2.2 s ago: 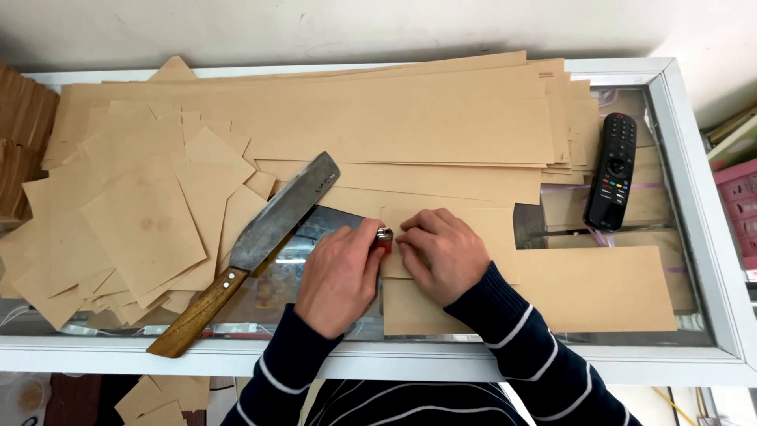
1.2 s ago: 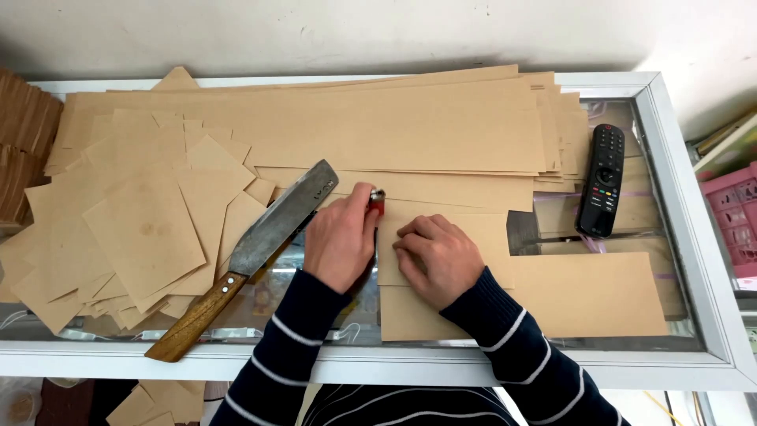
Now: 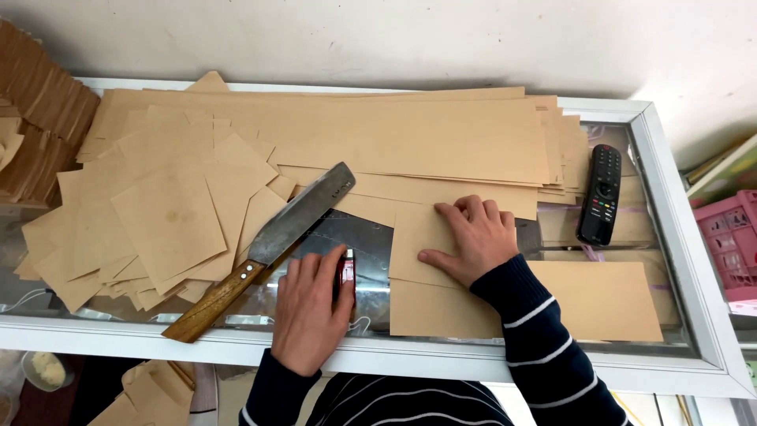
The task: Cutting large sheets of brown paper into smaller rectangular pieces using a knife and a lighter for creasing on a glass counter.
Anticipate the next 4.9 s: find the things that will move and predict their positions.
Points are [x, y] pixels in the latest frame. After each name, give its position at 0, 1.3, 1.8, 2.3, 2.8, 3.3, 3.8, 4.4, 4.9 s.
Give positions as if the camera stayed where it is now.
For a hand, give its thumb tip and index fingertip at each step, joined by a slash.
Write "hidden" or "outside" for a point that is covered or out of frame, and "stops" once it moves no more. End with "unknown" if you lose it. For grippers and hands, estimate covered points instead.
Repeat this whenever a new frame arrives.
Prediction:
red lighter: [348, 277] hidden [336, 296] stops
large wooden-handled knife: [266, 248] [266, 248] [272, 246] [279, 241] [307, 256] [320, 251] [368, 240] [362, 250] [343, 253]
short folded brown paper: [454, 246] [447, 272] [458, 249] [481, 241] [484, 243] [472, 245] [448, 260] [465, 262] [477, 264]
left hand: [348, 283]/[342, 251] [390, 256]/[393, 258] [286, 265]/[264, 235] [272, 281]/[249, 247] [294, 291]/[271, 267] [311, 286]/[289, 261] [352, 268]/[330, 242] [346, 278]/[326, 252] [330, 285]/[311, 252]
right hand: [418, 255]/[442, 209] [458, 268]/[469, 253] [468, 247]/[466, 256] [492, 236]/[476, 248] [497, 239]/[482, 249] [482, 246]/[475, 254] [460, 262]/[458, 273] [476, 263]/[471, 271] [486, 266]/[483, 275]

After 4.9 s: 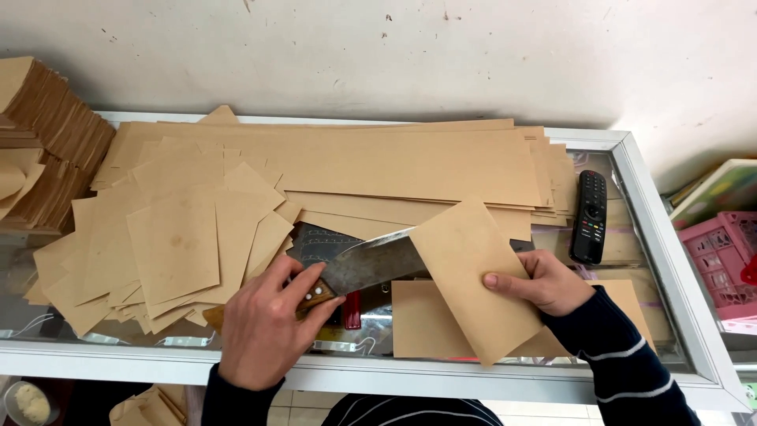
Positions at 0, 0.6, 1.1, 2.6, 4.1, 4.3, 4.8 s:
large wooden-handled knife: [349, 272] [346, 271] [348, 270] [372, 270] [346, 254] [337, 246] [302, 248]
short folded brown paper: [478, 280] [480, 281] [477, 287] [455, 295] [470, 304] [465, 293] [437, 235]
left hand: [339, 301]/[321, 269] [337, 299]/[319, 266] [342, 297]/[324, 263] [362, 298]/[343, 264] [338, 287]/[319, 257] [331, 276]/[309, 253] [337, 276]/[305, 243]
right hand: [486, 282]/[483, 291] [489, 284]/[486, 293] [486, 288]/[481, 296] [468, 295]/[462, 299] [482, 304]/[476, 312] [478, 292]/[473, 304] [459, 234]/[437, 249]

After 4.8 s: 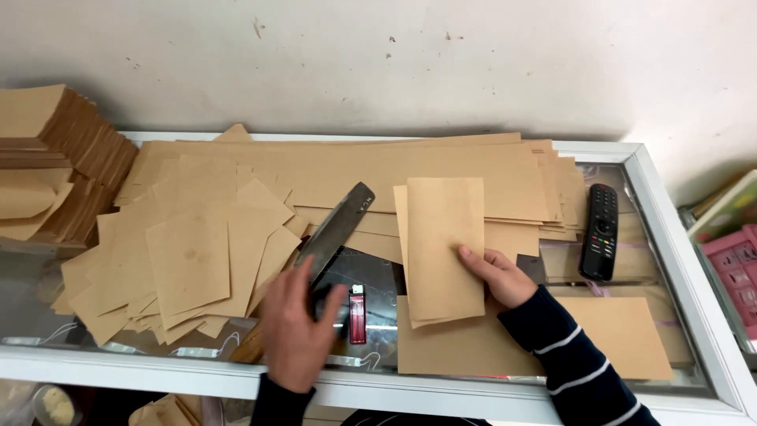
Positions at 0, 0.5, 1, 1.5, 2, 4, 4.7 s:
short folded brown paper: [444, 250] [288, 242] [185, 255] stops
left hand: [342, 292]/[312, 259] [276, 275]/[228, 239] [228, 317]/[236, 323] outside outside outside outside
right hand: [464, 249]/[443, 264] [457, 266]/[451, 269] [475, 237]/[487, 274] [454, 299]/[442, 318] outside outside outside

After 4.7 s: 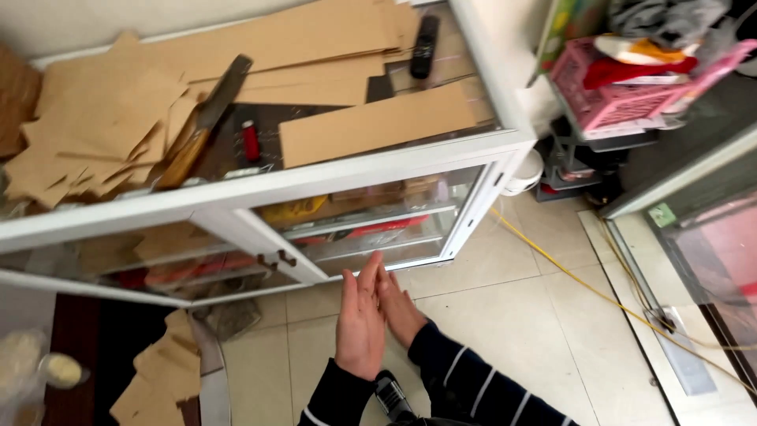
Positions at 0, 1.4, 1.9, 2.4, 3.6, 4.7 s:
large wooden-handled knife: [209, 118] [209, 118] [209, 118] [209, 118] [212, 103] [208, 123]
long folded brown paper strip: [378, 124] [378, 124] [375, 125] [363, 130] [360, 125] [370, 129]
left hand: [347, 274]/[371, 250] [281, 157]/[280, 139] [260, 125]/[254, 118] [285, 109]/[266, 105] [217, 83]/[210, 80] [196, 120]/[175, 104]
right hand: [380, 284]/[378, 262] [352, 133]/[350, 99] [343, 141]/[346, 98] [317, 139]/[339, 94] [326, 91]/[329, 104] [346, 81]/[344, 93]

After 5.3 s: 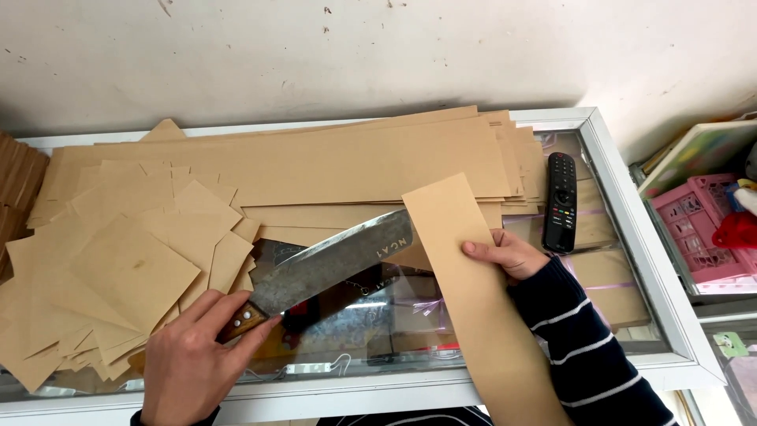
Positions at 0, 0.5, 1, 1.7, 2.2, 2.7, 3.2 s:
large wooden-handled knife: [282, 288] [305, 278] [371, 263] [354, 275] [370, 268] [374, 269] [359, 269]
long folded brown paper strip: [485, 311] [474, 313] [470, 322] [495, 328] [484, 329] [476, 331] [490, 328]
left hand: [274, 322]/[249, 299] [297, 314]/[276, 291] [365, 289]/[342, 272] [344, 302]/[321, 281] [357, 299]/[335, 274] [364, 292]/[344, 270] [348, 299]/[326, 274]
right hand: [466, 249]/[453, 253] [454, 256]/[446, 261] [445, 280]/[441, 288] [473, 280]/[468, 288] [464, 287]/[455, 290] [453, 292]/[444, 293] [467, 284]/[459, 289]

